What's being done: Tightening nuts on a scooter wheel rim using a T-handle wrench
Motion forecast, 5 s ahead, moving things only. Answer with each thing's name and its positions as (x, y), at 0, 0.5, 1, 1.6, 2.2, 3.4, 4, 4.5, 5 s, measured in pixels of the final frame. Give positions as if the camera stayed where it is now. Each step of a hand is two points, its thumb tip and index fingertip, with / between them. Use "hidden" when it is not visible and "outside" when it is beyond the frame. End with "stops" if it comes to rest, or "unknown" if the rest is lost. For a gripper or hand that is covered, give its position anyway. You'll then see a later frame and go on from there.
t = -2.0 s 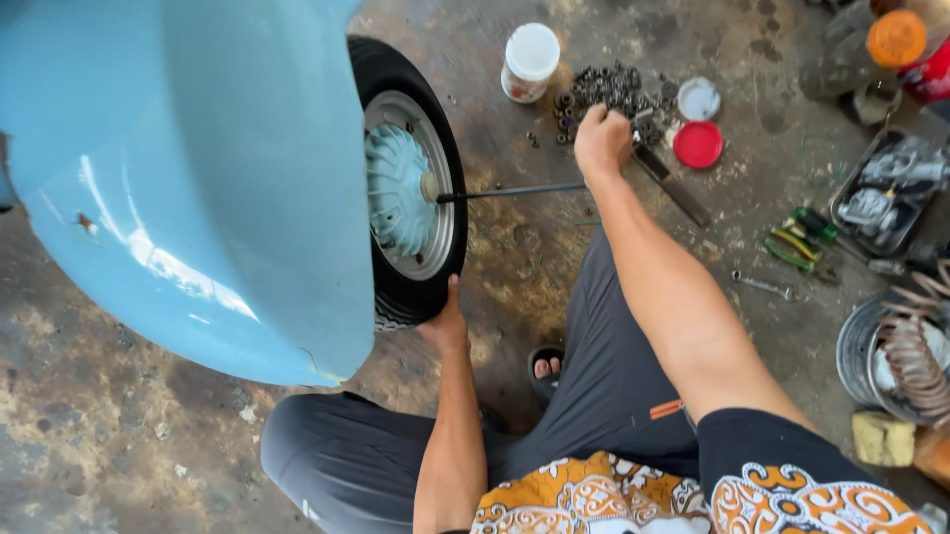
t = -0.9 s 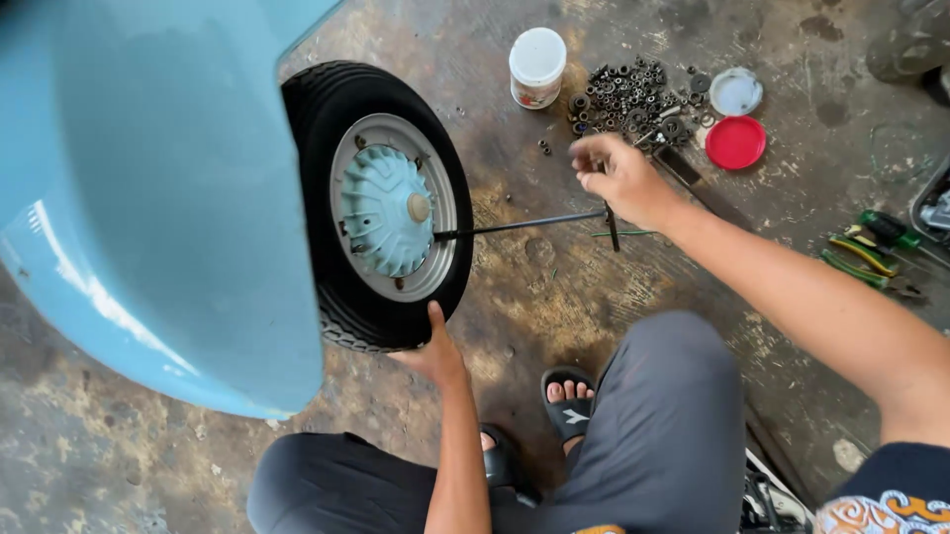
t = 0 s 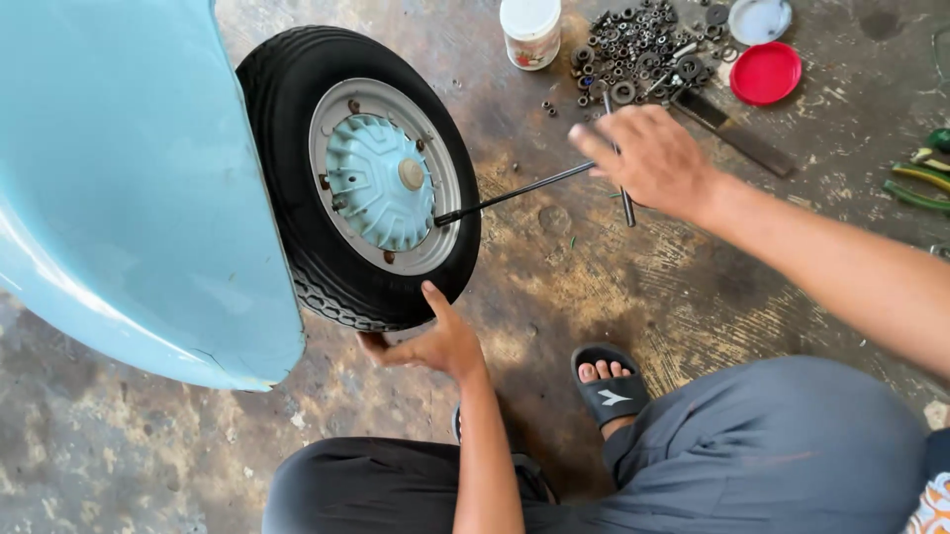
black T-handle socket wrench: (542, 182) (559, 189) (578, 186) (573, 182) (579, 186) (575, 189) (573, 189) (580, 188) (572, 188)
left hand: (425, 284)/(365, 328) (445, 220)/(418, 155) (446, 205)/(419, 147) stops
right hand: (590, 160)/(578, 125) (611, 159)/(624, 114) (680, 171)/(663, 146) (682, 152)/(636, 158) (677, 182)/(629, 170) (654, 173)/(667, 160) (680, 169)/(646, 153) (663, 181)/(642, 150) (625, 179)/(627, 174)

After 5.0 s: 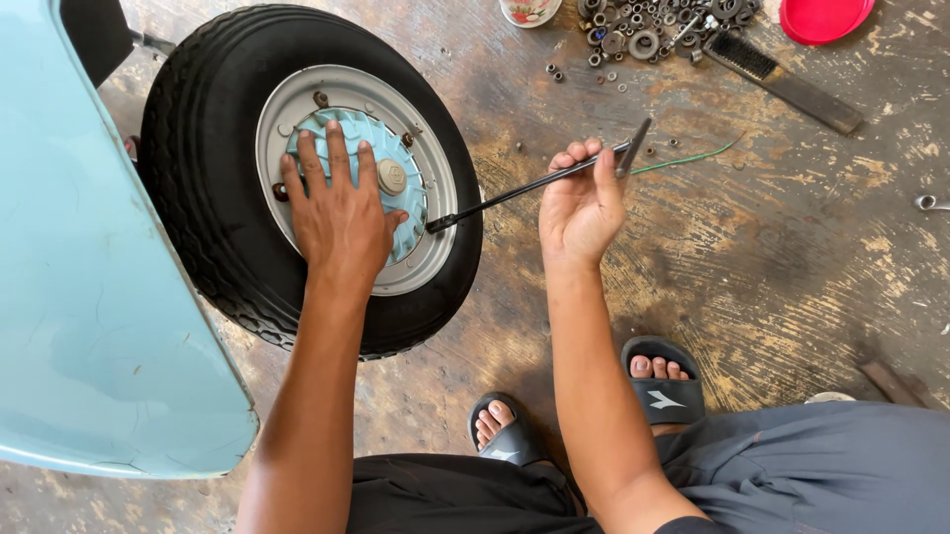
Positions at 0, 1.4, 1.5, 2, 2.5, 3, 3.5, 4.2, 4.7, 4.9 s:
black T-handle socket wrench: (540, 182) (535, 185) (535, 181) (536, 183) (615, 177) (607, 232) (613, 239) stops
right hand: (612, 154)/(613, 148) (630, 134)/(616, 157) (626, 137)/(617, 139) (661, 136)/(616, 147) (709, 111)/(647, 158) (528, 204)/(537, 214) (432, 232)/(440, 224) (444, 238)/(433, 222) (431, 236)/(441, 222) (446, 238)/(438, 219)

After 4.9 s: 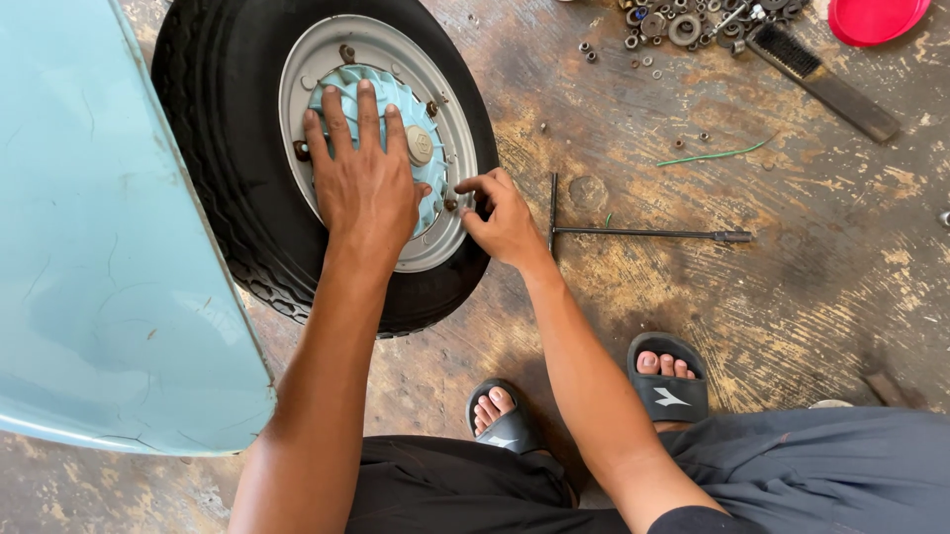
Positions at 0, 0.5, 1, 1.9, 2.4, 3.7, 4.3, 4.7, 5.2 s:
small metal nut: (450, 203) (451, 205) (452, 203) (548, 128) hidden (561, 146) stops
small metal nut: (543, 126) (543, 126) (543, 126) (531, 143) (521, 156) (445, 202) stops
right hand: (467, 213)/(460, 193) (456, 214)/(454, 202) (460, 214)/(456, 205) (542, 127)/(545, 120) (509, 176)/(523, 151) (446, 213)/(452, 200) (448, 210)/(453, 201) stops

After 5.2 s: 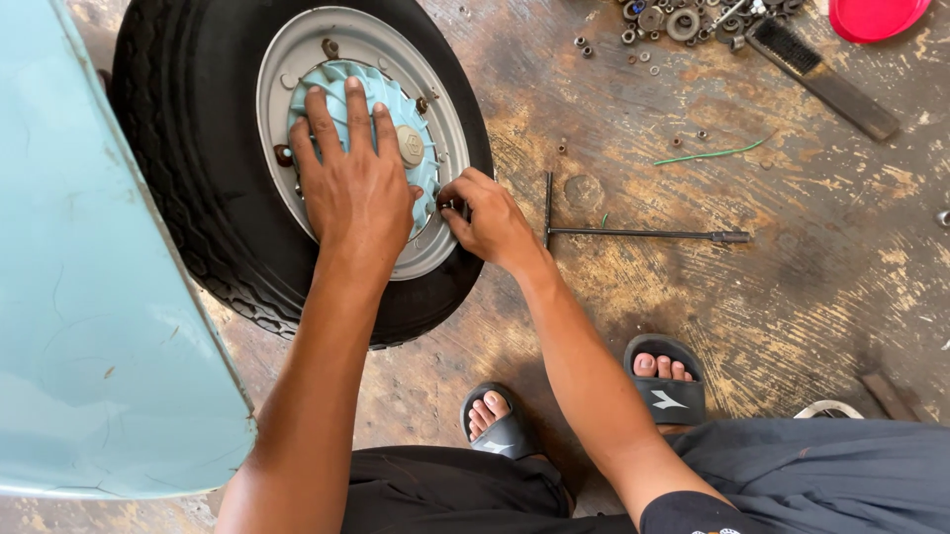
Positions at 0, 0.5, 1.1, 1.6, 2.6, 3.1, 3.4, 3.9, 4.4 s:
small metal nut: (442, 205) (444, 202) (440, 203) (439, 202) (434, 199) (438, 197) (439, 196) (435, 193) (581, 145)
left hand: (418, 184)/(373, 108) (418, 183)/(372, 108) (417, 184)/(371, 110) (411, 178)/(362, 104) (386, 200)/(346, 152) (390, 201)/(356, 155) (391, 203)/(357, 155) (394, 203)/(360, 156) (404, 203)/(373, 151)
right hand: (448, 215)/(444, 202) (449, 212)/(441, 198) (445, 214)/(450, 208) (443, 212)/(445, 203) (440, 211)/(441, 198) (440, 209)/(439, 193) (441, 212)/(444, 191) (439, 203)/(443, 194) (573, 153)/(578, 140)

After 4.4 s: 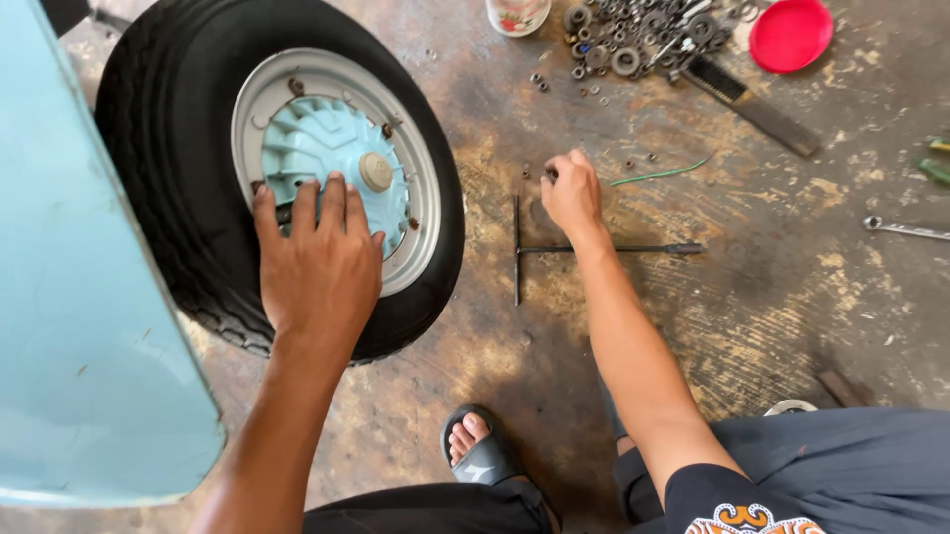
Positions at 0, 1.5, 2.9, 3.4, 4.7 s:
small metal nut: (551, 174) (559, 164) (559, 164) (559, 164) (441, 209)
small metal nut: (629, 163) (587, 179) (596, 233) (630, 152) (628, 168)
right hand: (544, 181)/(547, 169) (589, 196)/(586, 168) (587, 254)/(610, 219) (619, 155)/(619, 144) (428, 236)/(427, 221)

